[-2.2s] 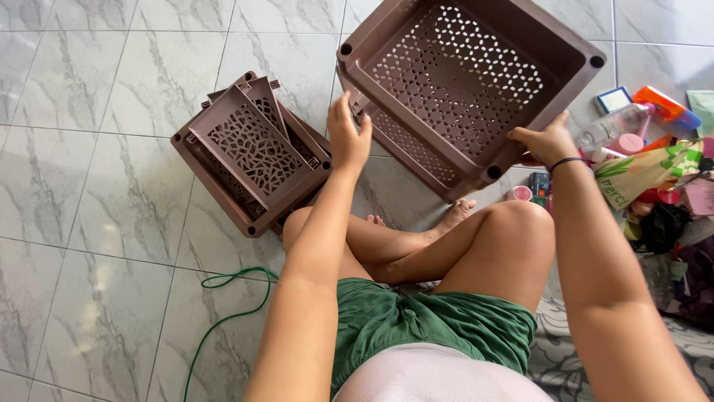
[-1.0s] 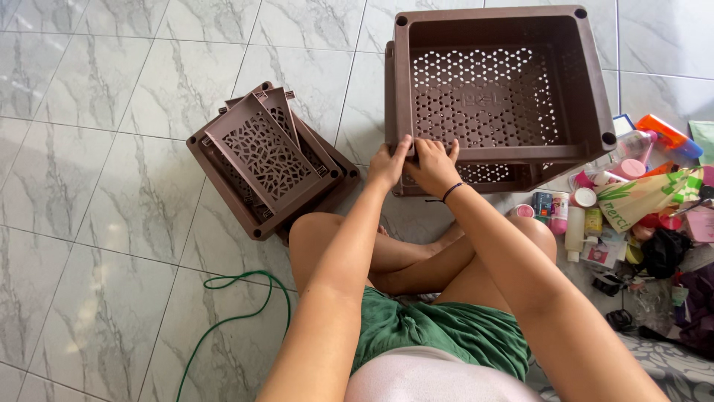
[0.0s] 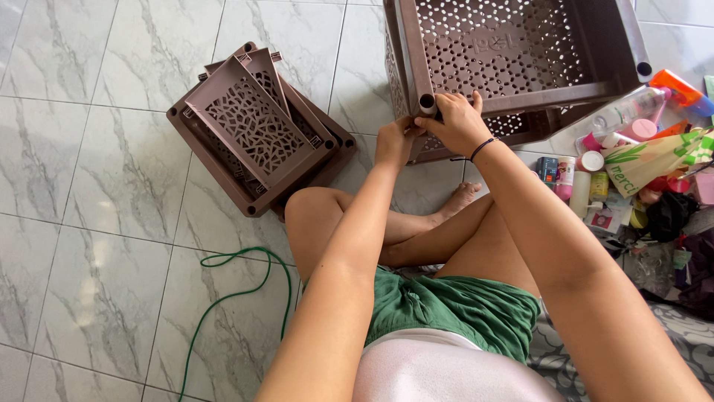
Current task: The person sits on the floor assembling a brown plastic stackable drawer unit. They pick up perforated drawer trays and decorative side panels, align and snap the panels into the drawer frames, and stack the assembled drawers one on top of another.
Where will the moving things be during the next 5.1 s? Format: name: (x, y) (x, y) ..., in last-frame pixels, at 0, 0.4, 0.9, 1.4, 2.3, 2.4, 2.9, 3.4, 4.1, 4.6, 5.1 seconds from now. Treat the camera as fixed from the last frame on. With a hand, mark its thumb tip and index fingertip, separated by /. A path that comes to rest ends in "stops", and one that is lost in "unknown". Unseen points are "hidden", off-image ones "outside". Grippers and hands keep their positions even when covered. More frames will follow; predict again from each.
brown plastic rack with perforated trays: (508, 47) (508, 50) (507, 48) (484, 35) (458, 38) (460, 38) (465, 43) (466, 47) (467, 49) (467, 47) (458, 52)
left hand: (422, 125)/(420, 120) (421, 129)/(418, 120) (424, 130)/(419, 123) (450, 152)/(447, 127) (363, 93)/(349, 74) (362, 91)/(350, 74) (365, 89)/(360, 80) (367, 95)/(363, 84) (365, 102)/(362, 83) (381, 97)/(358, 59) (474, 131)/(496, 105)
right hand: (419, 121)/(432, 111) (421, 126)/(434, 116) (419, 128)/(438, 118) (454, 135)/(469, 117) (437, 126)/(446, 87) (410, 118)/(418, 73) (405, 101)/(411, 76) (406, 106)/(412, 81) (407, 111)/(410, 88) (451, 96)/(450, 74) (477, 155)/(485, 137)

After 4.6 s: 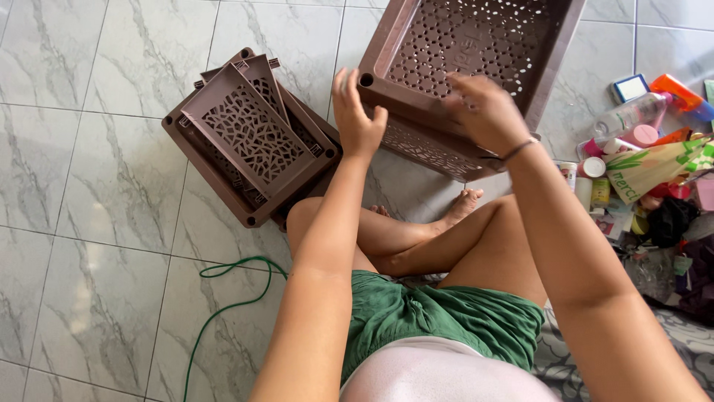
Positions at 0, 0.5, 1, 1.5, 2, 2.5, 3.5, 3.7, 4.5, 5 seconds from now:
brown plastic rack with perforated trays: (469, 54) (460, 59) (454, 61) (455, 59) (459, 61) (455, 66) (440, 59) (440, 59) (422, 70) (433, 68)
left hand: (381, 104)/(358, 66) (475, 137)/(497, 111) (460, 131)/(484, 122) (451, 92)/(435, 54) (413, 99)/(369, 65) (406, 94)/(357, 61) (367, 85)/(335, 53) (429, 133)/(415, 98) (379, 132)/(395, 104) (381, 136)/(398, 108)
right hand: (452, 104)/(452, 81) (478, 161)/(486, 142) (476, 158)/(479, 146) (501, 130)/(486, 137) (493, 139)/(484, 146) (492, 135)/(487, 143) (522, 135)/(532, 104) (523, 128)/(523, 104) (506, 68)/(546, 23) (501, 81)/(548, 51)

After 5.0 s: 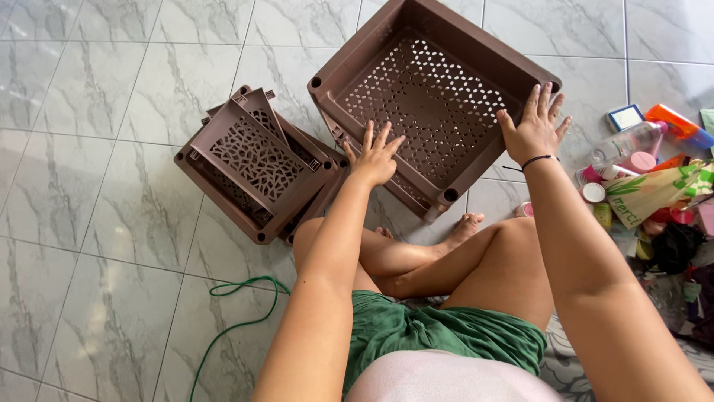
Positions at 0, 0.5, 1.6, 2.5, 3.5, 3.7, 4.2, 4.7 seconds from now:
brown plastic rack with perforated trays: (433, 100) (445, 112) (439, 112) stops
brown lattice side panel: (254, 160) (254, 160) (253, 154) (259, 166) (271, 48) (362, 39) (567, 59) (618, 72)
left hand: (386, 162)/(401, 137) (388, 123)/(377, 98) (312, 194)/(301, 186) (317, 189)/(317, 182) (315, 103)/(315, 118) (382, 85)/(379, 105) (572, 83)/(563, 100) (510, 168)/(504, 140)
right hand: (498, 112)/(541, 85) (512, 128)/(559, 80) (369, 173)/(358, 155) (316, 189)/(311, 166) (323, 144)/(332, 110) (371, 158)/(396, 89) (540, 167)/(569, 97) (599, 153)/(628, 99)

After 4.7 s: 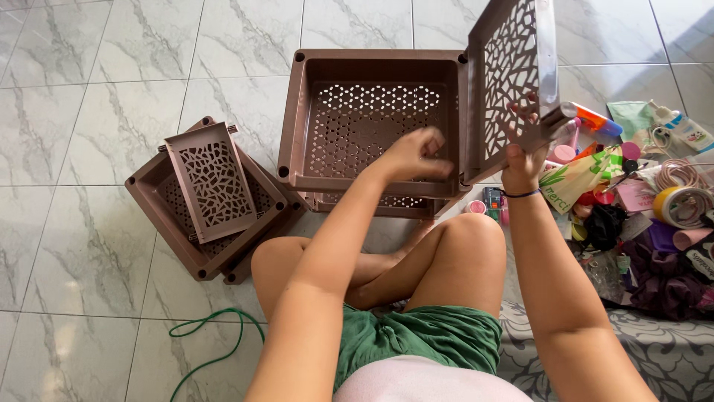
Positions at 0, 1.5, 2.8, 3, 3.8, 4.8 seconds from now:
brown lattice side panel: (511, 78) (482, 78) (474, 79) (476, 79) (477, 78) (477, 72)
left hand: (447, 171)/(439, 146) (438, 73)/(474, 39) (449, 91)/(493, 61) (451, 94)/(497, 60) (320, 155)/(300, 119) (235, 219)/(219, 220)
right hand: (514, 149)/(533, 101) (486, 143)/(507, 90) (482, 156)/(505, 102) (486, 156)/(506, 107) (476, 60)/(493, 61) (297, 206)/(285, 179)

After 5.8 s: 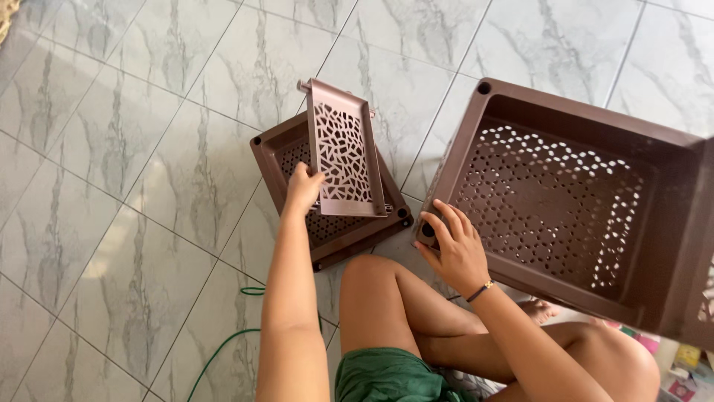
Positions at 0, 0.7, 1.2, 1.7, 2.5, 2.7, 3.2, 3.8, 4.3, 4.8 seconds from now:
brown lattice side panel: (344, 151) (458, 156) (465, 139) (467, 136) (467, 144) (467, 144) (467, 140) (472, 141) (476, 151) (476, 151)
brown perforated drawer tray: (318, 195) (318, 195) (318, 195) (318, 195) (318, 195) (318, 195) (318, 195) (318, 195) (318, 195) (333, 178)
left hand: (321, 174)/(313, 172) (421, 129)/(402, 115) (457, 142)/(430, 120) (468, 131)/(447, 97) (470, 143)/(455, 115) (473, 146)/(457, 117) (481, 119)/(451, 96) (477, 90)/(495, 66) (365, 163)/(361, 151) (385, 227)/(378, 209)
right hand: (418, 243)/(425, 213) (464, 174)/(471, 145) (447, 179)/(452, 156) (447, 176)/(452, 155) (445, 180)/(451, 159) (446, 183)/(450, 162) (457, 167)/(470, 144) (486, 98)/(499, 62) (433, 240)/(441, 234) (395, 253)/(383, 236)

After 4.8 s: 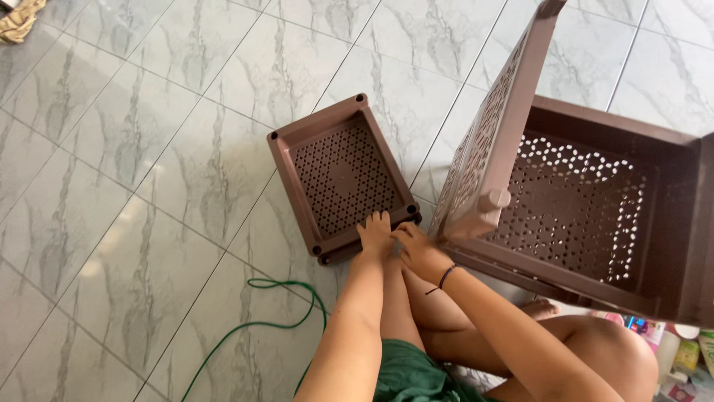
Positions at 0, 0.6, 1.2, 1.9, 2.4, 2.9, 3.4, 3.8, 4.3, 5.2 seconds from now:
brown perforated drawer tray: (343, 179) (341, 172) (332, 152) (352, 223) outside hidden outside outside outside (681, 184)
left hand: (391, 230)/(385, 212) (380, 225)/(384, 217) (351, 230)/(361, 211) (311, 213)/(241, 220) (362, 290)/(293, 214) (530, 52)/outside (512, 71)/(485, 24) (467, 151)/(452, 111) (454, 201)/(448, 157) (466, 217)/(454, 171)
right hand: (403, 251)/(392, 235) (392, 244)/(395, 217) (377, 199)/(404, 173) (401, 187)/(413, 160) outside outside outside outside outside outside

